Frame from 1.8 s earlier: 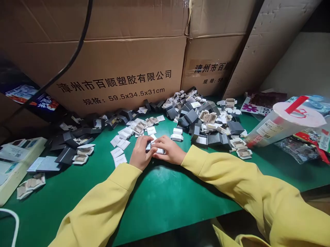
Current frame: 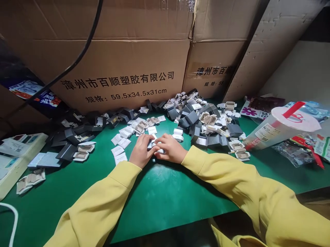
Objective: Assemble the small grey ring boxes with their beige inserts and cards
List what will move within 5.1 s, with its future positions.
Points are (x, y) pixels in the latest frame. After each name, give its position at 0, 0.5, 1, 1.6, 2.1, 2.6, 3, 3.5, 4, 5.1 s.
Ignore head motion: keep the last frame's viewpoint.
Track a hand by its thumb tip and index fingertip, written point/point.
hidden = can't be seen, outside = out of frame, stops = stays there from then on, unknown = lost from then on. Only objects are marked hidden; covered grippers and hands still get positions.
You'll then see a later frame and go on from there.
grey ring box: (152, 145) (150, 143) (152, 144) (153, 145) (156, 147) (158, 146) (158, 145) (158, 145) (161, 139) (157, 136)
white and beige folded insert: (160, 150) (162, 149) (165, 151) (167, 153) stops
left hand: (158, 146)/(155, 141) (157, 148)/(151, 142) (158, 148)/(151, 141) (159, 147)/(155, 141) (159, 151)/(161, 134) (158, 150)/(156, 134) (155, 146)/(159, 142) (157, 146)/(158, 144) (161, 147)/(161, 136) (156, 143)/(158, 146)
right hand: (155, 155)/(156, 150) (157, 152)/(155, 148) (158, 153)/(156, 151) (156, 151)/(156, 153) (158, 150)/(158, 139) (159, 149)/(155, 144) (160, 144)/(157, 142) (160, 145)/(156, 142) (161, 138)/(164, 135) (157, 151)/(156, 140)

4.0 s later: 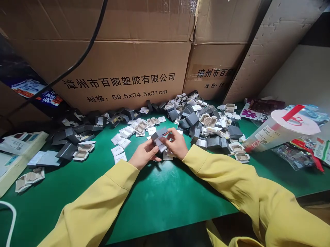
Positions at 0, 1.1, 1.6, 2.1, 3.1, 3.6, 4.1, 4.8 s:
left hand: (160, 147)/(161, 137) (156, 144)/(157, 147) (162, 149)/(155, 138) (161, 147)/(153, 139) (162, 149)/(155, 138) (161, 148)/(157, 138) (161, 148)/(158, 137) (154, 144)/(154, 137)
right hand: (160, 138)/(163, 136) (156, 151)/(156, 141) (158, 145)/(156, 139) (159, 142)/(158, 142) (158, 146)/(158, 138) (158, 144)/(158, 141) (157, 144)/(157, 143) (156, 145)/(152, 145)

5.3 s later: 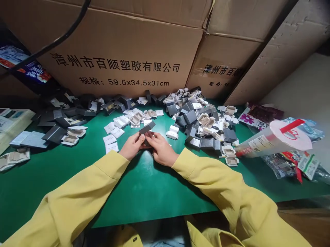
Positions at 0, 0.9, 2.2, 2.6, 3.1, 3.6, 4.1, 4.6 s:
grey ring box: (147, 130) (150, 136) (151, 147) (151, 147) (151, 145) (146, 138) (148, 140) (148, 140)
left hand: (146, 135)/(149, 133) (151, 138)/(151, 135) (151, 144)/(151, 133) (149, 141)/(150, 134) (148, 140)/(148, 134) (147, 138)/(142, 134) (155, 146)/(144, 138) (156, 148)/(145, 139)
right hand: (154, 148)/(143, 134) (151, 138)/(150, 138) (151, 141)/(154, 142) (152, 142)/(153, 141) (150, 140)/(152, 138) (146, 147)/(149, 140) (146, 149)/(147, 141) (145, 149)/(146, 141)

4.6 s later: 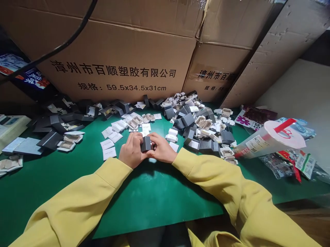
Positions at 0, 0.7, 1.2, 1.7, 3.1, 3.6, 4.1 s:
left hand: (154, 151)/(143, 143) (191, 127)/(187, 115) (185, 142)/(184, 118) (150, 140)/(149, 129) (144, 133)/(144, 123) (115, 108)/(106, 108) (135, 123)/(139, 112)
right hand: (144, 153)/(144, 144) (183, 121)/(183, 120) (203, 114)/(198, 107) (158, 142)/(158, 138) (157, 141)/(158, 141) (157, 141)/(159, 141) (160, 138)/(157, 135)

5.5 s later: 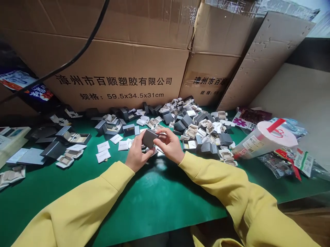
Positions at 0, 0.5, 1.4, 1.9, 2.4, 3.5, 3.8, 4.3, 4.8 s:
grey ring box: (150, 139) (148, 141) (150, 143) (152, 143) (152, 142) (149, 140) (149, 140) (149, 140) (142, 141)
white card insert: hidden (168, 146) (155, 141) (153, 146) (152, 145) hidden hidden hidden hidden
left hand: (154, 147)/(146, 130) (142, 137)/(152, 138) (145, 136)/(149, 132) (149, 138)/(153, 135) (156, 149)/(153, 137) (152, 147)/(151, 138) (152, 147)/(151, 137) (152, 147)/(151, 138) (149, 142)/(143, 135)
right hand: (155, 139)/(156, 132) (172, 153)/(168, 147) (157, 142)/(156, 139) (155, 145)/(155, 145) (155, 145)/(154, 145) (152, 148)/(149, 144) (152, 148)/(149, 142) (151, 148)/(150, 145) (158, 140)/(158, 133)

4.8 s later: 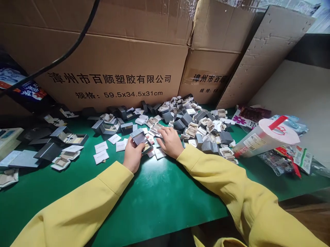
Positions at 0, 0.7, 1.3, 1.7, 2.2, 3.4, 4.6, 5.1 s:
grey ring box: (141, 141) (143, 141) (145, 143) (143, 142) (145, 142) (147, 142) (152, 144) (152, 145)
left hand: (148, 142)/(142, 135) (149, 143)/(144, 135) (151, 142)/(147, 135) (146, 138)/(145, 135) (152, 143)/(148, 135) (152, 146)/(148, 136) (155, 147)/(153, 144) (154, 148)/(154, 142)
right hand: (157, 139)/(157, 133) (158, 140)/(159, 133) (162, 134)/(160, 133) (162, 136)/(157, 135) (159, 136)/(158, 137) (161, 136)/(159, 127) (155, 147)/(148, 147) (156, 143)/(148, 141)

